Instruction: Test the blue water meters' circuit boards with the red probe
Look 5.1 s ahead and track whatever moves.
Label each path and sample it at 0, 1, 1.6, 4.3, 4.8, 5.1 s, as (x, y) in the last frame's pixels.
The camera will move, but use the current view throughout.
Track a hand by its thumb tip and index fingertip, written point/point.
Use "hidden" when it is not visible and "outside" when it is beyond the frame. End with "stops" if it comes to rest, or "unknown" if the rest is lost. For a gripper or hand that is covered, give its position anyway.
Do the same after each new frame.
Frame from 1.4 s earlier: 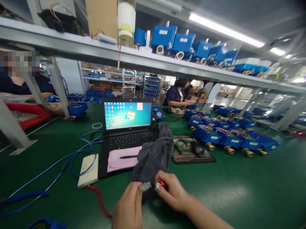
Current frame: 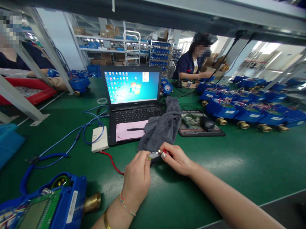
red probe cable with white tip: (154, 155) (151, 154) (152, 154) (144, 154) (139, 153) (140, 153)
red glue tube: (165, 152) (173, 145) (172, 146) (188, 142) stops
left hand: (148, 157)/(152, 158) (146, 157)/(151, 157) (146, 157)/(150, 157) (145, 156)/(144, 149) (142, 155)/(142, 151) (143, 153)/(145, 156)
right hand: (161, 154)/(163, 158) (166, 146)/(176, 150) (161, 152)/(167, 150) (179, 142)/(175, 129) (176, 152)/(170, 146) (178, 152)/(171, 147)

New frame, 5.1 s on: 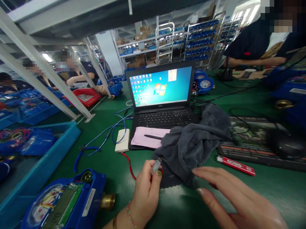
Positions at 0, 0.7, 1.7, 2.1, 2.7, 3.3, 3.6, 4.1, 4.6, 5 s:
red probe cable with white tip: (156, 167) (160, 168) (160, 168) (164, 173) outside hidden outside outside outside outside
blue water meter with open circuit board: (65, 202) (65, 202) (65, 202) (65, 202) (65, 202) (65, 202) (72, 212) (73, 213) (78, 221) (79, 220)
left hand: (158, 168)/(161, 171) (161, 170)/(164, 172) (162, 172)/(165, 174) (162, 176)/(168, 175) outside unknown
right hand: (206, 189)/(195, 175) (201, 188)/(191, 175) (200, 190)/(191, 178) (190, 185)/(182, 184) outside unknown

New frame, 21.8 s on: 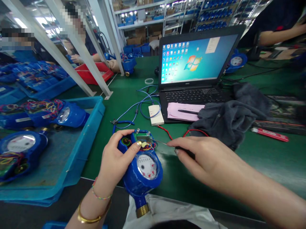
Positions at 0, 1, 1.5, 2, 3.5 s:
blue water meter with open circuit board: (140, 162) (143, 169) (142, 164) stops
screwdriver with dark green handle: (182, 151) (156, 151) hidden hidden (152, 148)
left hand: (139, 142)/(133, 133) (138, 183)/(129, 142) (137, 178)/(132, 141) stops
right hand: (180, 148)/(168, 146) (168, 155)/(155, 155) unknown

